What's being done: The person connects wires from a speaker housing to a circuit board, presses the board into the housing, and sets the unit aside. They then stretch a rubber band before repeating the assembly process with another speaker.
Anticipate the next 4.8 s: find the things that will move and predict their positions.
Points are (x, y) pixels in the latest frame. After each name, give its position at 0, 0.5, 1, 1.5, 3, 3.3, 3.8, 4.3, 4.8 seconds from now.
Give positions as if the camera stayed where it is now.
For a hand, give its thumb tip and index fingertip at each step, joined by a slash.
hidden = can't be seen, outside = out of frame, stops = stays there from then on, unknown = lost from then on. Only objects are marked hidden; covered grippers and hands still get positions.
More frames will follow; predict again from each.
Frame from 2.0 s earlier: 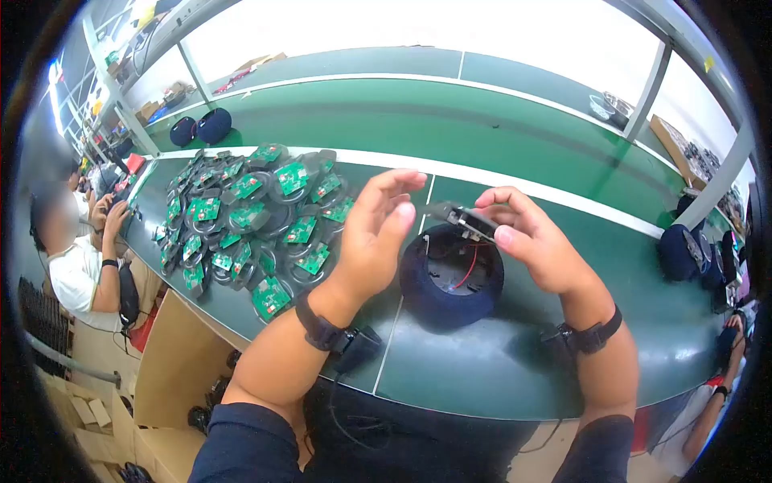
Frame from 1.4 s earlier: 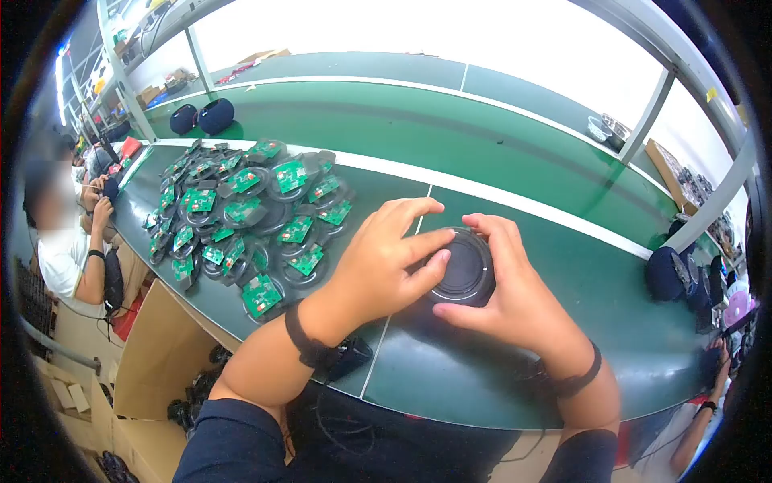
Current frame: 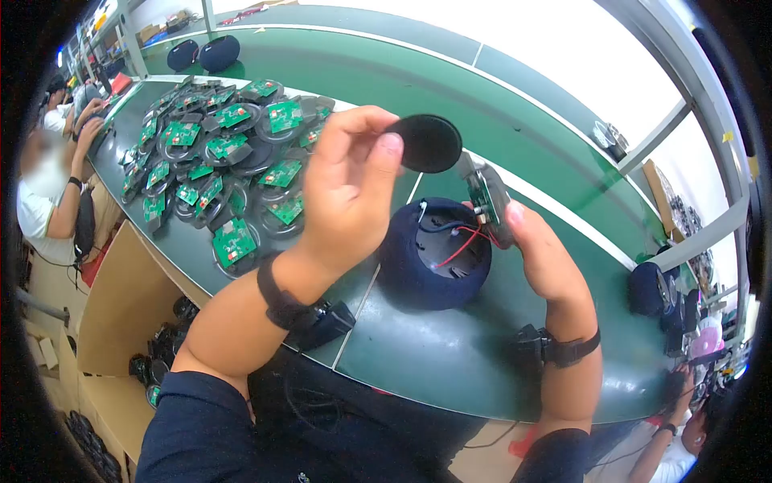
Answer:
navy fabric speaker housing: (435, 256) (435, 256) (435, 256) (418, 276) (568, 180) stops
round black base with green circuit board: (487, 200) (485, 207) (507, 219) (447, 246) (582, 161) stops
black round rubber pad: (425, 142) (425, 137) (436, 122) (420, 125) (445, 160) (477, 131) (503, 152) stops
yellow rubber band: hidden hidden hidden hidden hidden (451, 147) (451, 147) (444, 162) (436, 179)
left hand: (392, 143)/(391, 118) (395, 140)/(391, 129) (423, 170)/(410, 124) (398, 142)/(397, 125) (400, 151)/(409, 134) (402, 153)/(410, 130) (411, 152)/(419, 144) (416, 156)/(422, 153) (431, 184)/(432, 175)
right hand: (499, 207)/(473, 215) (501, 217)/(464, 199) (526, 252)/(472, 189) (440, 298)/(459, 196) (452, 155)/(444, 163) (485, 123)/(482, 128) (505, 128)/(502, 134) (461, 149)/(468, 154) (448, 183)/(444, 177)

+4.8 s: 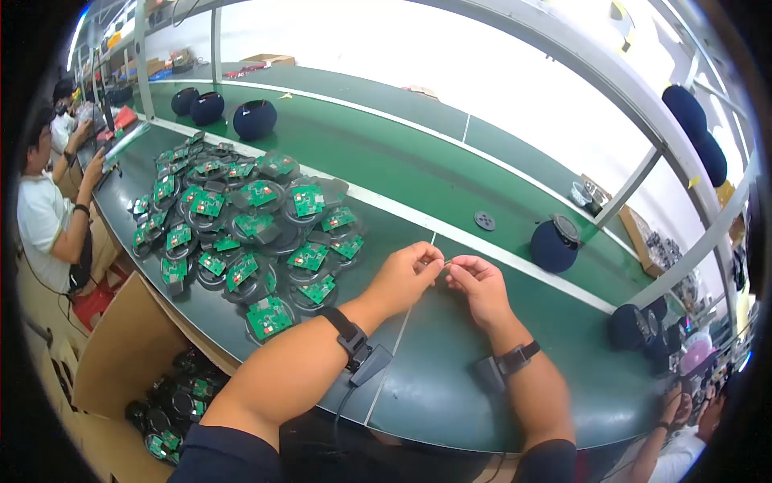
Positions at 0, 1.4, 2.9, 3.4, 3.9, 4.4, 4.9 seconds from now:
yellow rubber band: (445, 263) (447, 270) (461, 321) (461, 321) (452, 282) (468, 269) (495, 277)
left hand: (442, 267)/(440, 259) (439, 274)/(433, 270) (462, 294)/(466, 275) (442, 323)/(438, 316) (436, 284)/(433, 277) (449, 281)/(449, 274) (469, 305)/(483, 302)
right hand: (455, 266)/(450, 260) (446, 279)/(445, 274) (479, 248)/(477, 271) (452, 270)/(455, 282) (448, 286)/(443, 281) (463, 266)/(463, 265) (481, 254)/(484, 256)

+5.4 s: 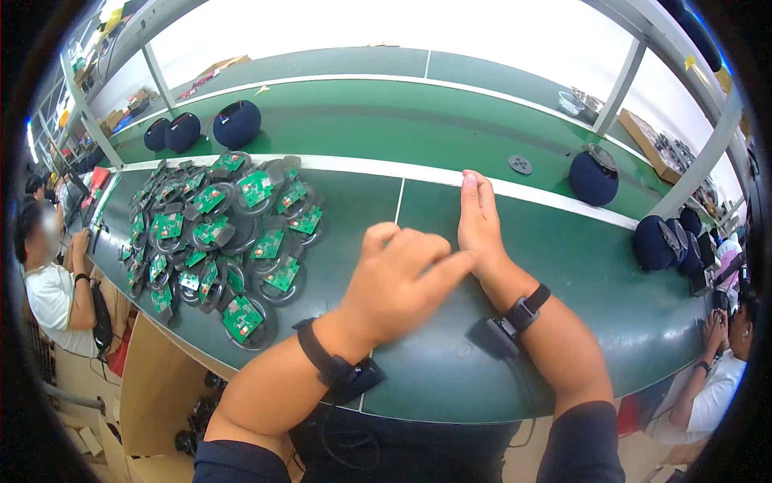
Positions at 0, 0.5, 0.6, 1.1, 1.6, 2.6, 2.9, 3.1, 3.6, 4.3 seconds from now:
yellow rubber band: hidden hidden hidden hidden hidden hidden (405, 211) (398, 215) (393, 232) (420, 206)
left hand: (447, 274)/(463, 262) (459, 350)/(469, 326) (458, 355)/(464, 340) (458, 351)/(454, 346) (408, 225)/(402, 223) (424, 242)/(430, 215) (400, 219)/(394, 208) (391, 213)/(385, 206) (386, 211)/(382, 206) (401, 218)/(395, 211)
right hand: (468, 177)/(463, 172) (447, 188)/(442, 195) (445, 188)/(440, 194) (442, 195)/(441, 197) (421, 227)/(420, 231) (442, 203)/(440, 207) (437, 209)/(438, 209) (422, 226)/(422, 220) (408, 256)/(412, 249) (436, 200)/(436, 201)

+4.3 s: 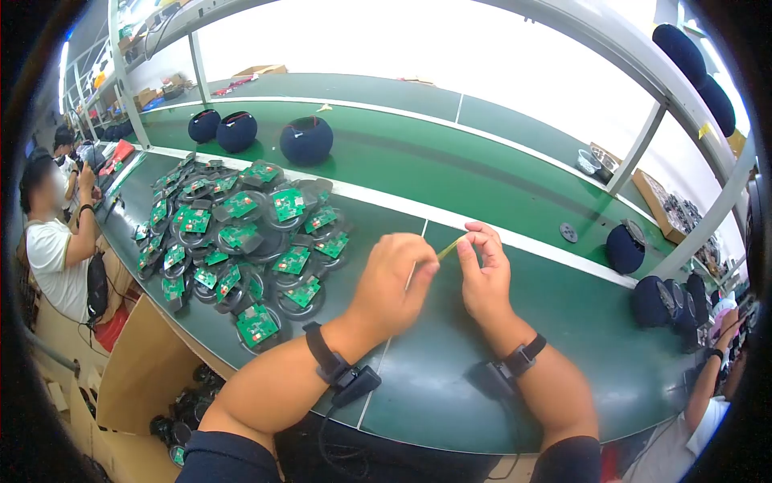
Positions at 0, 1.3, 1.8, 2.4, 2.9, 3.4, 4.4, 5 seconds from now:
yellow rubber band: (448, 250) (445, 254) (414, 264) (401, 288) (393, 303) (431, 262) hidden (436, 260)
left hand: (428, 257)/(424, 250) (435, 275)/(443, 258) (458, 315)/(451, 244) (423, 271)/(408, 284) (382, 301)/(379, 293) (415, 277)/(410, 270) (426, 282)/(423, 270) (429, 270)/(424, 265)
right hand: (457, 244)/(457, 245) (443, 258)/(444, 253) (444, 248)/(500, 206) (420, 289)/(419, 282) (400, 314)/(400, 303) (435, 260)/(436, 257) (439, 273)/(440, 270) (437, 264)/(436, 258)

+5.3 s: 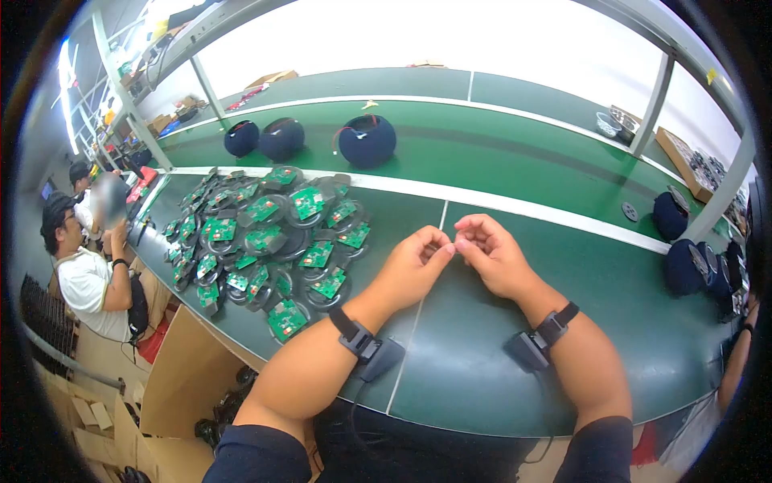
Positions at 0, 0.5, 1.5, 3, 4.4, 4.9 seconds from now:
yellow rubber band: (454, 246) (432, 240) hidden (449, 245) (448, 250) (445, 262)
left hand: (453, 251)/(450, 249) (425, 232)/(413, 219) (416, 226)/(417, 210) (446, 253)/(438, 246) (444, 264)/(444, 256) (443, 268)/(442, 259)
right hand: (459, 244)/(455, 230) (459, 248)/(456, 255) (491, 217)/(476, 215) (473, 236)/(470, 213) (464, 254)/(457, 226) (455, 257)/(448, 233)

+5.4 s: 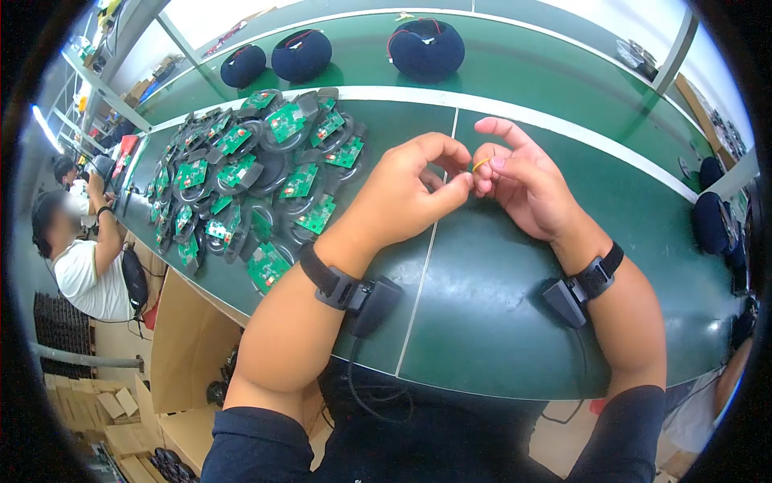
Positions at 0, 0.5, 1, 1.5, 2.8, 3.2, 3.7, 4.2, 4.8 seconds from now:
yellow rubber band: (479, 165) (476, 161) (456, 148) (435, 145) (459, 149) (445, 144) (455, 136) (425, 135) (473, 166)
left hand: (465, 180)/(464, 163) (466, 176)/(464, 166) (439, 149)/(435, 149) (416, 125)/(406, 128) (451, 146)/(445, 143) (420, 125)/(396, 105) (416, 124)/(353, 63) (429, 142)/(409, 104) (467, 171)/(466, 165)
right hand: (493, 161)/(474, 130) (488, 160)/(472, 130) (473, 159)/(482, 139) (461, 177)/(461, 152) (477, 161)/(480, 130) (472, 167)/(473, 130) (495, 150)/(493, 113) (487, 161)/(490, 142) (524, 144)/(500, 114)

